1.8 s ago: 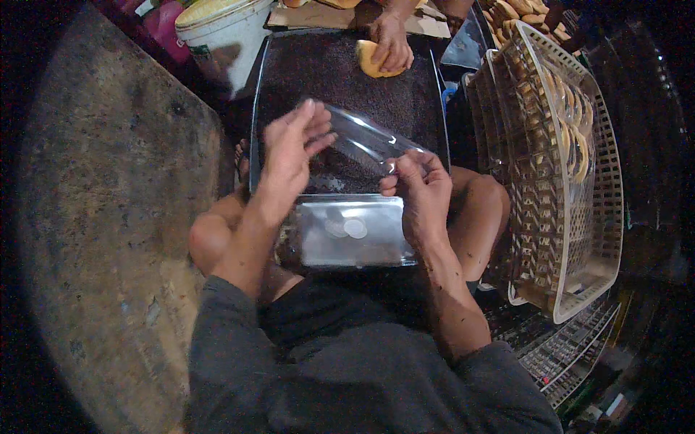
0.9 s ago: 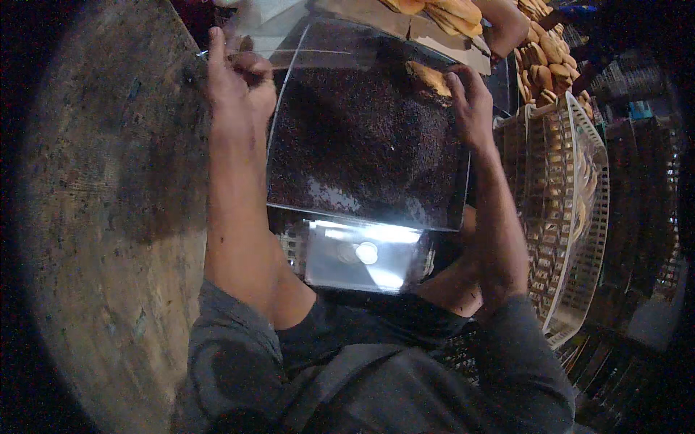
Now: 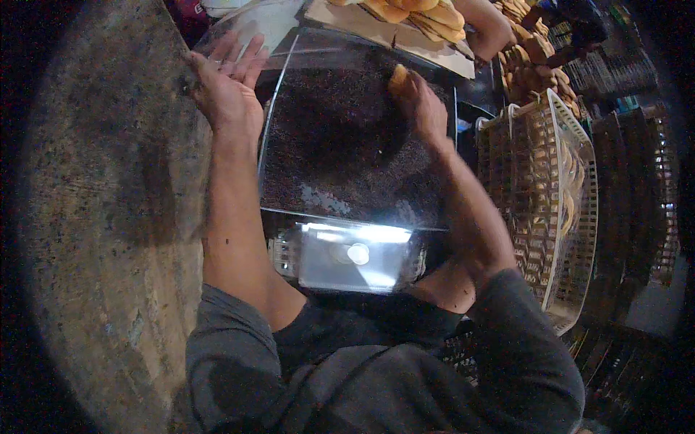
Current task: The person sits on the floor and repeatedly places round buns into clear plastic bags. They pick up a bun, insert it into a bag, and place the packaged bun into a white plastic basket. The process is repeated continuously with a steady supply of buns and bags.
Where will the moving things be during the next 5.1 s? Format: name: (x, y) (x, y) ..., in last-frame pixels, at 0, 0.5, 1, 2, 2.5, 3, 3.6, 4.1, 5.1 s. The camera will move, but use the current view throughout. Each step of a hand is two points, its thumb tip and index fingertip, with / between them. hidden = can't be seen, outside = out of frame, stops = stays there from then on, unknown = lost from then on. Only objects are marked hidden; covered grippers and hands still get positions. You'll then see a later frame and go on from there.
golden bun with chocolate sprinkles: (401, 82) (433, 136) (430, 108) (611, 189) hidden hidden hidden hidden hidden
golden bun with chocolate sprinkles: hidden hidden hidden hidden hidden hidden (423, 99) (405, 86) (446, 126)
clear plastic bag: (287, 43) (328, 73) (401, 97) (610, 187) hidden hidden hidden hidden hidden
clear plastic bag: hidden hidden hidden hidden (385, 260) (387, 87) (409, 154) (314, 37) (342, 76)
left hand: (190, 53)/(228, 38) (232, 49)/(265, 48) (355, 83)/(357, 75) (389, 239)/(365, 230) (387, 259)/(361, 254) (373, 105)/(368, 128) (357, 106)/(356, 120) (206, 44)/(242, 36) (257, 46)/(273, 50)
right hand: (402, 97)/(413, 79) (462, 129)/(466, 120) (488, 105)/(477, 97) (610, 188)/(618, 176) (588, 188)/(589, 185) (419, 99)/(412, 88) (449, 182)/(436, 198) (393, 76)/(397, 70) (476, 135)/(479, 122)

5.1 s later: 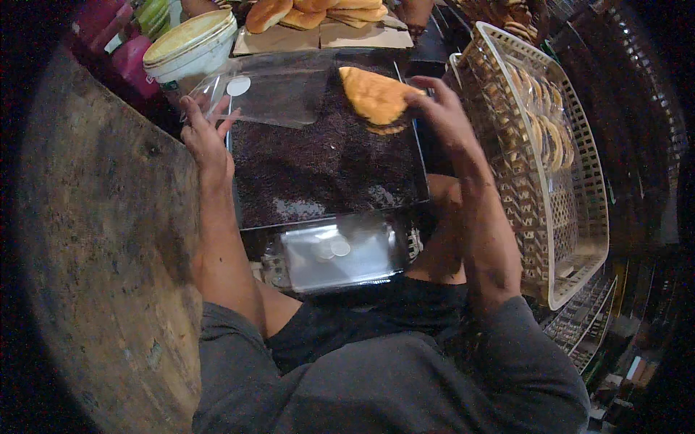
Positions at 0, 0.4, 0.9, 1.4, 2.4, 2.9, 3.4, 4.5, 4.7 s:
golden bun with chocolate sprinkles: (378, 99) (352, 100) (301, 99) hidden hidden hidden hidden hidden hidden
clear plastic bag: (267, 93) (325, 95) (310, 101) hidden hidden hidden hidden hidden hidden
clear plastic bag: hidden hidden hidden hidden (251, 78) (316, 111) (303, 82) (300, 89) (282, 69)
left hand: (186, 98)/(206, 94) (247, 102)/(275, 89) (263, 118)/(289, 107) (366, 198)/(344, 204) (275, 102)/(299, 120) (264, 103)/(276, 109) (231, 90)/(253, 99) (220, 93)/(234, 127) (206, 100)/(224, 130)
right hand: (410, 95)/(415, 83) (395, 89)/(400, 67) (337, 134)/(348, 89) (552, 55)/(552, 31) (301, 87)/(305, 79) (380, 126)/(375, 138) (404, 113)/(409, 110) (367, 130)/(373, 124) (372, 129)/(380, 123)

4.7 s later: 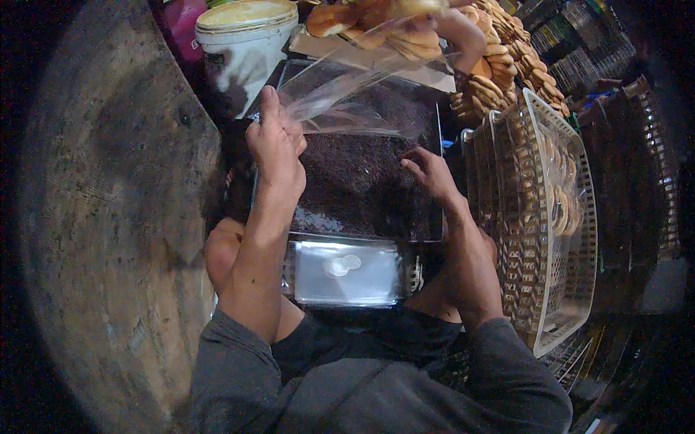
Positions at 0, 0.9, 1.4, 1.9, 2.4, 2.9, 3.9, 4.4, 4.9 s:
golden bun with chocolate sprinkles: hidden (393, 106) (387, 103) (409, 144) (412, 129) (395, 134) hidden hidden hidden
clear plastic bag: (353, 85) (339, 93) (334, 91) (337, 117) (397, 125) (392, 136) hidden hidden hidden
clear plastic bag: hidden hidden hidden hidden hidden hidden (377, 265) (353, 110) (371, 136)
left hand: (267, 88)/(277, 125) (246, 85)/(260, 117) (243, 81)/(269, 93) (245, 81)/(272, 87) (316, 110)/(341, 102) (332, 125)/(347, 125) (401, 254)/(377, 255) (333, 109)/(361, 134) (324, 108)/(325, 121)
right hand: (403, 163)/(410, 158) (396, 104)/(398, 82) (385, 120)/(394, 102) (431, 137)/(433, 129) (459, 130)/(459, 116) (373, 164)/(384, 125) (493, 178)/(501, 157) (407, 140)/(399, 135) (462, 149)/(457, 146)

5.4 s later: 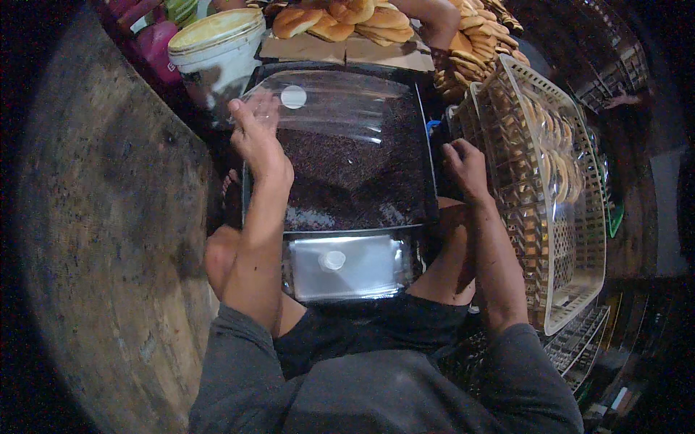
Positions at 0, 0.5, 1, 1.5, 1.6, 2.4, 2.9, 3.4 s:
golden bun with chocolate sprinkles: hidden (358, 95) (375, 85) (362, 99) (374, 104) (364, 103) (343, 126) (565, 239)
clear plastic bag: (320, 106) (298, 88) (295, 84) (286, 99) (291, 99) (353, 106) (357, 138) (565, 238)
left hand: (230, 105)/(263, 94) (208, 114)/(244, 96) (183, 120)/(219, 98) (185, 114)/(221, 96) (190, 113)/(223, 97) (279, 109)/(300, 95) (293, 119)/(313, 115) (380, 239)/(354, 241)
right hand: (446, 146)/(450, 149) (429, 136)/(438, 126) (353, 89)/(349, 75) (371, 123)/(379, 101) (379, 132)/(385, 113) (417, 91)/(422, 79) (336, 161)/(349, 113) (578, 235)/(572, 226)

